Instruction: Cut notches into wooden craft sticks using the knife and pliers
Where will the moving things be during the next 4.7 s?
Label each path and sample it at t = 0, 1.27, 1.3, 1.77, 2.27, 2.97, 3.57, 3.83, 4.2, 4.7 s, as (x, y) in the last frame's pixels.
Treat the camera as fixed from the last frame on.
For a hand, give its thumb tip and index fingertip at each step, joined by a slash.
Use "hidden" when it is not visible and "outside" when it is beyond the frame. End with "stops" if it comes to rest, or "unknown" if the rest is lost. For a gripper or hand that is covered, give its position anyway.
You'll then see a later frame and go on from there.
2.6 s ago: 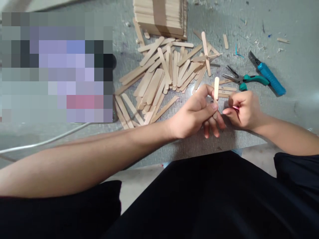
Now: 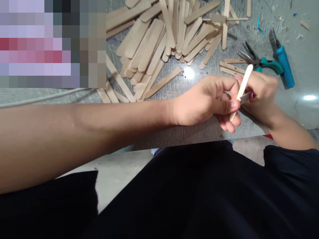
pink-handled utility knife: (249, 96) (248, 93) (248, 93) (245, 99) (244, 100) (247, 92) (240, 104) (227, 101) (233, 78) (250, 79)
notched wooden craft stick: (241, 92) (241, 84) (241, 84) (241, 87) (241, 91) (241, 85) (228, 50) (217, 44) (210, 43) (236, 70)
left hand: (249, 115)/(232, 107) (258, 103)/(231, 102) (256, 104)/(231, 102) (234, 105)/(230, 110) (238, 108)/(227, 117) (263, 105)/(231, 109) (240, 68)/(217, 82) (232, 53)/(212, 73) (223, 49)/(211, 68) (247, 81)/(225, 86)
right hand: (235, 77)/(251, 96) (250, 98)/(240, 99) (250, 98)/(241, 100) (244, 100)/(244, 108) (244, 104)/(242, 114) (250, 98)/(245, 108) (235, 111)/(239, 111) (230, 101)/(230, 102) (226, 100)/(226, 97) (254, 86)/(245, 80)

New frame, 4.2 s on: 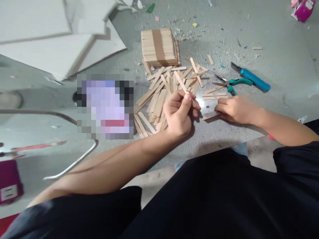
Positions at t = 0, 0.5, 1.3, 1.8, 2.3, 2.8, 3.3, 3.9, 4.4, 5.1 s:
pink-handled utility knife: (217, 98) (218, 97) (214, 110) (215, 113) (216, 122) (215, 124) (214, 125) (214, 124) (216, 119) (215, 115)
notched wooden craft stick: (185, 90) (205, 97) (208, 103) (208, 107) (210, 115) (211, 118) (213, 117) (212, 113) (212, 111) (209, 108)
left hand: (192, 90)/(192, 100) (209, 102)/(206, 107) (210, 112)/(208, 116) (208, 115)/(207, 120) (216, 124)/(204, 128) (218, 125)/(206, 131) (220, 126)/(206, 131) (218, 122)/(208, 127) (216, 121)/(208, 125) (214, 120)/(205, 124)
right hand: (216, 115)/(218, 112) (219, 102)/(218, 99) (210, 112)/(212, 106) (216, 119)/(217, 114) (217, 124)/(219, 120) (216, 125)/(209, 121) (215, 125)/(217, 125) (218, 126)/(211, 118) (218, 123)/(215, 116) (218, 117)/(223, 116)

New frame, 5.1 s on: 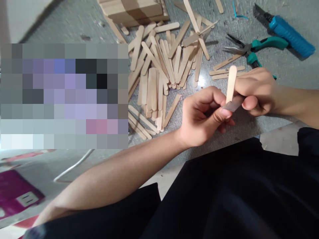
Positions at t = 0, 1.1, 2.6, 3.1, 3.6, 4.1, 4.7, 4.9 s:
pink-handled utility knife: (236, 103) hidden (239, 115) (237, 118) (239, 114) (245, 101) (272, 56) (264, 58)
notched wooden craft stick: (230, 95) (232, 96) (236, 108) (236, 108) (237, 105) (234, 97) (235, 89) (225, 81)
left hand: (240, 114)/(223, 117) (251, 116)/(223, 120) (250, 134)/(227, 126) (235, 123)/(222, 130) (237, 120)/(225, 125) (255, 112)/(229, 116) (236, 102)/(231, 102) (225, 83)/(217, 97)

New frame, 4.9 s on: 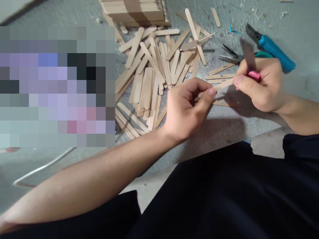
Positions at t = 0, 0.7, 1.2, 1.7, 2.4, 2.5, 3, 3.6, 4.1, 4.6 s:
pink-handled utility knife: (253, 69) (222, 79) (225, 79) (230, 88) (227, 80) (226, 81) (231, 76) (230, 82) (224, 89) (223, 82)
notched wooden craft stick: (219, 86) (215, 91) (216, 93) (217, 94) (216, 95) (215, 96) (220, 95) (216, 94) stops
left hand: (219, 88)/(211, 100) (204, 90)/(207, 92) (205, 91)/(209, 88) (207, 92)/(208, 91) (206, 93)/(208, 94) (205, 92)/(208, 94) (206, 91)/(209, 92) (203, 88)/(210, 87) (203, 90)/(208, 86) (205, 90)/(204, 93)
right hand: (228, 75)/(241, 90) (228, 85)/(231, 89) (228, 88)/(235, 95) (227, 90)/(234, 97) (228, 85)/(231, 91) (227, 84)/(232, 90) (234, 80)/(232, 81) (232, 87)/(230, 87) (228, 90)/(231, 90) (225, 85)/(226, 84)

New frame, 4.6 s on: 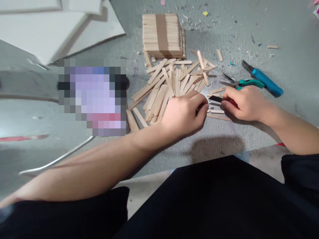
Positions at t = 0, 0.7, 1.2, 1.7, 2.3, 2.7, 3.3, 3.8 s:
pink-handled utility knife: (222, 100) (223, 98) (241, 123) (234, 110) (228, 99) (227, 112) (223, 115) (222, 115)
notched wooden craft stick: (214, 111) (213, 108) (224, 117) (222, 117) (220, 117) (217, 116) (216, 118) (215, 117)
wooden craft stick: (219, 117) (219, 117) (227, 118) (224, 118) (220, 118) (218, 117) (216, 119) (215, 119)
left hand: (205, 105)/(205, 108) (199, 108)/(200, 107) (217, 118)/(213, 125) (229, 150)/(217, 151) (212, 115)/(215, 118) (206, 110)/(211, 108) (206, 112)/(210, 110) (206, 112)/(210, 110)
right hand: (223, 102)/(224, 102) (225, 101)/(225, 100) (247, 118)/(240, 118) unknown

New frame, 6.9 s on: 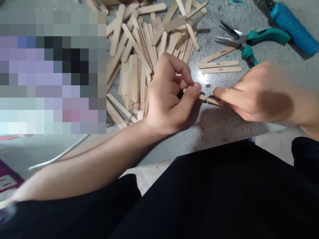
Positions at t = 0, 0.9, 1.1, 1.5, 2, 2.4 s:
pink-handled utility knife: (218, 100) (222, 86) (221, 85) (219, 83) (221, 83) (222, 86)
notched wooden craft stick: (206, 99) (200, 75) (201, 76) (199, 74) (201, 75) (202, 77)
left hand: (199, 85)/(187, 79) (212, 90)/(211, 73) (210, 88)/(211, 74) (211, 87)/(211, 75) (213, 89)/(213, 76) (210, 90)/(213, 76)
right hand: (227, 95)/(219, 97) (222, 90)/(223, 94) (221, 90)/(225, 94) (215, 91)/(219, 91) (220, 90)/(206, 85) (222, 89)/(204, 83)

